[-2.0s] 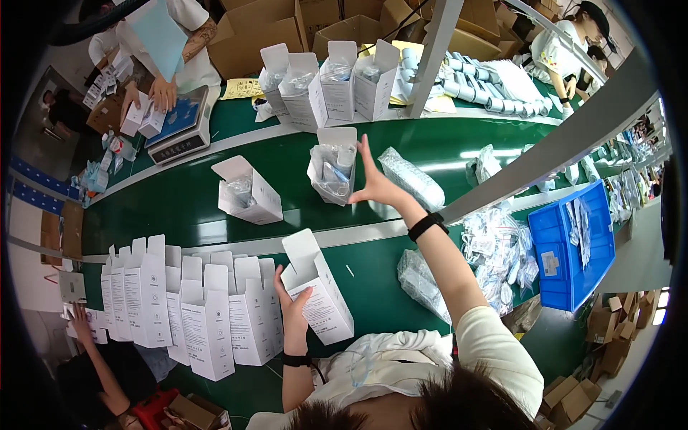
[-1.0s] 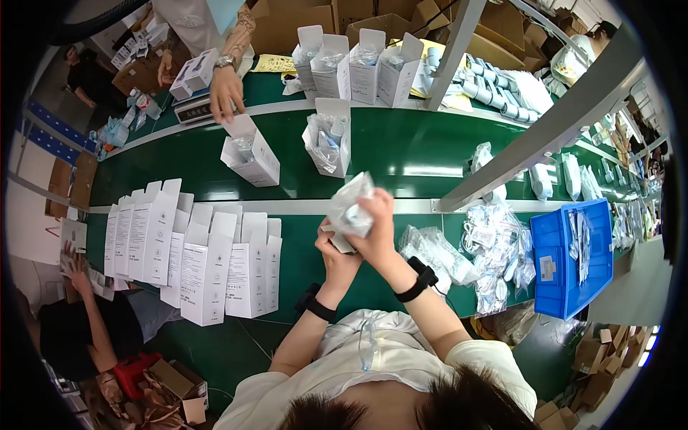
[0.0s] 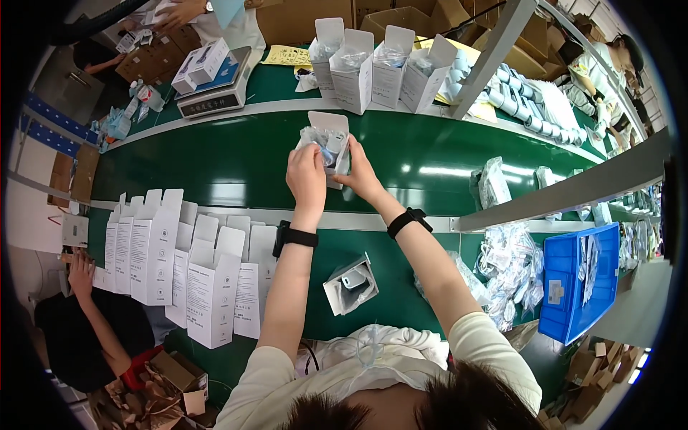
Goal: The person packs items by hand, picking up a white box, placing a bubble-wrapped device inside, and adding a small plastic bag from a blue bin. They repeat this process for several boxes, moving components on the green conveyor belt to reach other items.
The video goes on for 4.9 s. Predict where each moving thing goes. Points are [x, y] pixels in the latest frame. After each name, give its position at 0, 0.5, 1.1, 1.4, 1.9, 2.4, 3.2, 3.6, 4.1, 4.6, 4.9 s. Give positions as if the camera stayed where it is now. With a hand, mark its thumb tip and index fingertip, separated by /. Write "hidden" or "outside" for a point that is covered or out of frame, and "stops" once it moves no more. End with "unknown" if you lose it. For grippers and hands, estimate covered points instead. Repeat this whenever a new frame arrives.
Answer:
white carton box: [326, 150] [310, 148] [266, 143] [266, 143] [266, 143] [266, 143] [266, 143] [266, 143] [266, 143] hidden hidden
white carton box: [350, 286] [350, 286] [348, 277] [367, 272] [387, 278] [392, 288] [382, 286] [381, 290] [397, 252] [416, 197] [416, 197]
white carton box: [282, 282] [282, 282] [282, 282] [282, 282] [282, 282] [282, 282] [282, 282] [282, 282] [321, 285] [335, 290] [342, 263]
bubble-wrapped device: [353, 281] [353, 281] [346, 272] [367, 267] [385, 271] [388, 273] hidden hidden hidden hidden hidden
bubble-wrapped device: [493, 185] [493, 185] [481, 181] [487, 250] [480, 253] stops
small plastic accessory bag: hidden hidden hidden hidden hidden [537, 245] [391, 310] [385, 309] [410, 264] [429, 199] [429, 199]
left hand: [319, 154]/[315, 152] [302, 163]/[303, 147] [339, 298]/[308, 259] [353, 291]/[321, 254] [369, 291]/[335, 252] [373, 279]/[369, 272] [364, 264]/[362, 261] [274, 289]/[261, 267] [328, 307]/[326, 270] [336, 281]/[312, 250] [351, 278]/[318, 244]
right hand: [331, 178]/[346, 130] [408, 205]/[410, 187] [477, 211]/[483, 193] [486, 265]/[495, 246] [504, 230]/[508, 219] [533, 226]/[541, 221] [391, 292]/[381, 284] [393, 295]/[389, 280] [373, 258]/[398, 194] [418, 243]/[439, 210] [414, 283]/[422, 260]

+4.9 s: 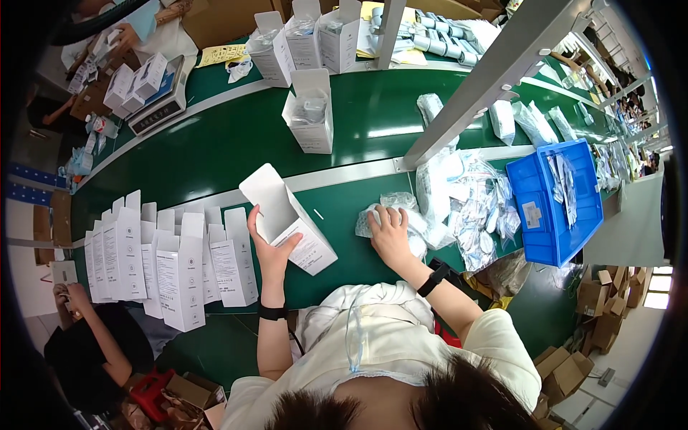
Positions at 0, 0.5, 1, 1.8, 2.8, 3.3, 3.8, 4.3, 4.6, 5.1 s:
white carton box: [290, 224] [315, 212] [312, 225] [300, 234] [295, 247] [292, 251] [289, 250] [260, 176] [268, 105] [257, 120]
white carton box: [234, 261] [234, 261] [234, 261] [234, 261] [234, 261] [234, 261] [234, 261] [251, 259] [294, 239] [313, 242]
bubble-wrapped device: [387, 230] [391, 236] [308, 227] [283, 244] [305, 239] hidden hidden hidden hidden hidden
bubble-wrapped device: [434, 116] [434, 116] [434, 116] [434, 116] [434, 116] [434, 116] [434, 116] [434, 116] [434, 116] [342, 134]
small plastic accessory bag: hidden hidden hidden [409, 236] [248, 321] [280, 277] [294, 252] [245, 173] [260, 96] [251, 114]
left hand: [300, 235]/[261, 209] [328, 233]/[298, 211] [327, 245]/[289, 234] [313, 260]/[270, 246] [310, 251]/[310, 240] [298, 241]/[295, 235] [297, 242]/[295, 235] [271, 271]/[252, 241] [311, 251]/[285, 219] [319, 237]/[299, 207]
right hand: [375, 235]/[375, 208] [386, 221]/[392, 192] [348, 223]/[343, 203] [421, 202]/[404, 193] [335, 231]/[340, 191] [316, 260]/[308, 252] [322, 275]/[314, 260] [297, 212]/[299, 149] [295, 139]/[305, 93] [346, 133]/[360, 105]

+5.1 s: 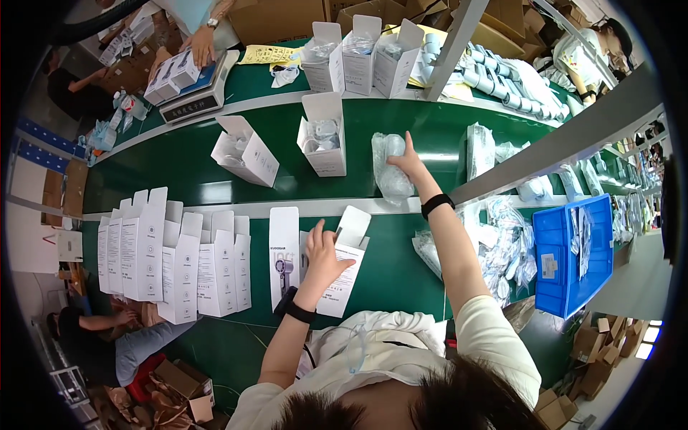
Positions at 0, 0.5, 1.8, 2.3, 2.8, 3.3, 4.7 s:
white carton box: [341, 267] [373, 280] [362, 249] [361, 248] [349, 244] [310, 137] [310, 137]
white carton box: [285, 260] [285, 260] [285, 260] [285, 260] [285, 260] [289, 260] [325, 228]
bubble-wrapped device: [391, 169] [420, 227] [363, 251] [365, 250] hidden hidden hidden
bubble-wrapped device: [479, 153] [479, 153] [479, 153] [479, 153] [479, 153] [479, 153] [404, 180]
small plastic accessory bag: hidden hidden [494, 236] [405, 280] [357, 262] [306, 130] [306, 130]
left hand: [347, 262]/[332, 230] [377, 275]/[364, 230] [355, 266]/[337, 248] [345, 249]/[340, 246] [337, 240]/[334, 238] [298, 246]/[283, 228] [341, 257]/[315, 241]
right hand: [388, 162]/[405, 135] [442, 206]/[449, 191] [487, 233]/[488, 223] [409, 264]/[400, 259] [366, 271]/[361, 266] [368, 267]/[366, 234] [415, 153]/[395, 148]

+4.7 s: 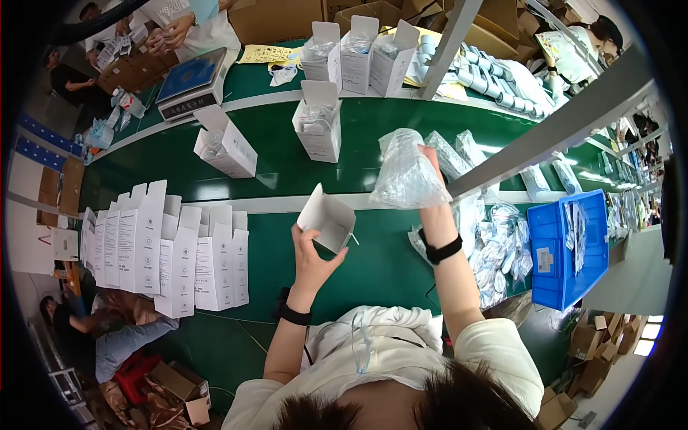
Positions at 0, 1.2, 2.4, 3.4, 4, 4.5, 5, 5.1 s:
white carton box: [327, 220] [358, 238] [360, 236] [332, 107] [315, 121] stops
white carton box: [240, 261] [240, 261] [240, 261] [337, 252] [333, 220] [357, 224] [343, 232] [339, 237]
bubble-wrapped device: [406, 172] [362, 240] hidden hidden hidden hidden hidden hidden
bubble-wrapped device: [447, 155] [447, 155] [447, 155] [447, 155] [382, 160] [405, 200] [361, 243] [359, 247]
small plastic accessory bag: hidden [515, 200] [364, 246] [335, 101] [315, 115] stops
left hand: [343, 250]/[318, 231] [358, 258]/[351, 244] [230, 263]/[210, 233] [340, 244]/[326, 215] [337, 241]/[314, 206] [367, 242]/[335, 227] [347, 259]/[316, 244] [347, 261]/[316, 240]
right hand: [416, 148]/[397, 143] [510, 203]/[516, 196] [367, 256]/[368, 204] [332, 142]/[322, 121] [381, 168]/[375, 132] [408, 187]/[435, 176] [496, 221]/[508, 207] [507, 222]/[520, 209]

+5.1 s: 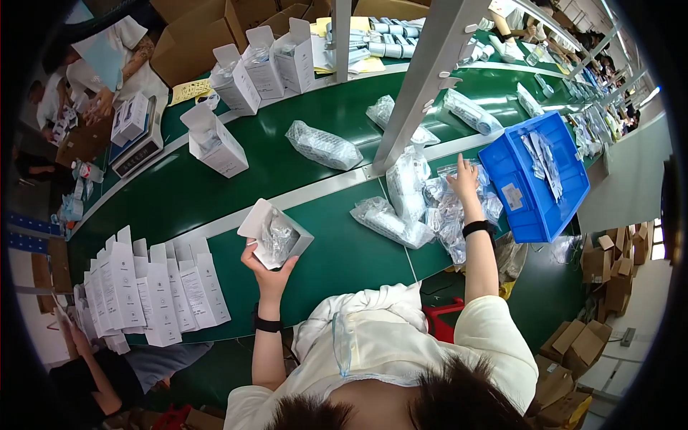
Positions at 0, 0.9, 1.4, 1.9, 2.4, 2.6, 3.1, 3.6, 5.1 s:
white carton box: [275, 235] [265, 233] [261, 234] [254, 231] [224, 93] [165, 142] stops
white carton box: [204, 287] [204, 287] [204, 287] [204, 287] [271, 260] [274, 276] [263, 247] [311, 230] [277, 220]
bubble-wrapped device: [324, 145] [324, 145] [324, 145] [324, 145] [324, 145] [324, 145] [297, 160] [326, 182] [278, 222]
small plastic accessory bag: [460, 178] [258, 236] [270, 234] [258, 235] [252, 87] [244, 96] stops
left hand: [296, 256]/[259, 245] [270, 234]/[264, 232] [266, 235]/[266, 232] [207, 281]/[186, 262] [288, 273]/[261, 247] [265, 267]/[242, 248] [268, 258]/[244, 227] [327, 247]/[293, 230] [274, 237]/[269, 235]
right hand: [457, 171]/[465, 153] [291, 229]/[293, 227] [307, 268]/[296, 245] [294, 249]/[279, 197] [275, 107]/[292, 71] [280, 152]/[296, 132] [299, 141]/[310, 110] [337, 171]/[373, 150] [298, 244]/[287, 237]

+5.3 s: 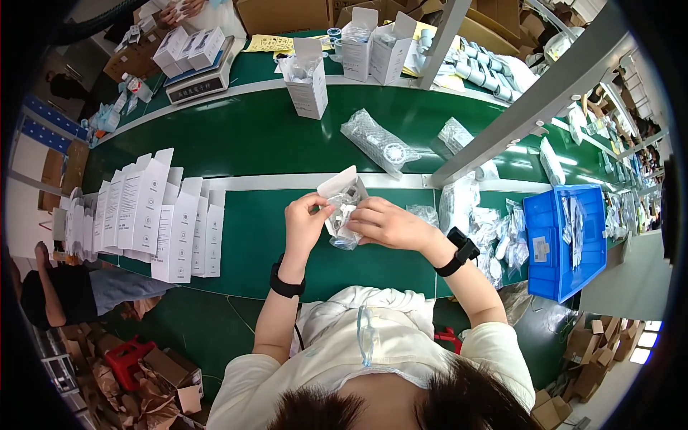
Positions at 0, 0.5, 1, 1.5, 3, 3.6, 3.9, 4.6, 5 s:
white carton box: [343, 199] [347, 202] [349, 218] [372, 69] [378, 85] stops
white carton box: hidden hidden [132, 214] [320, 222] [352, 225] [337, 218] stops
bubble-wrapped device: [380, 143] [380, 143] [380, 143] [380, 143] [386, 183] [333, 223] [338, 222] [340, 220] hidden
bubble-wrapped device: [424, 218] [424, 218] [424, 218] [424, 218] [424, 218] [435, 231] [429, 238] [438, 249] [438, 249]
small plastic accessory bag: [344, 223] [342, 220] [352, 221] [374, 68] [354, 71] stops
small plastic accessory bag: hidden hidden hidden hidden hidden hidden hidden [513, 215] [344, 207]
left hand: [331, 208]/[326, 206] [332, 214]/[326, 211] [150, 226]/[127, 198] [322, 256]/[303, 214] [368, 238]/[336, 212] [346, 242]/[318, 222] [344, 233]/[335, 220] [329, 215]/[325, 216] [327, 208]/[323, 207]
right hand: [363, 235]/[355, 225] [354, 231]/[349, 222] [358, 244]/[350, 208] [362, 88]/[397, 65] [389, 184]/[425, 167] [422, 234]/[426, 211] [409, 245]/[404, 222] [499, 217]/[500, 211] [367, 208]/[361, 202]

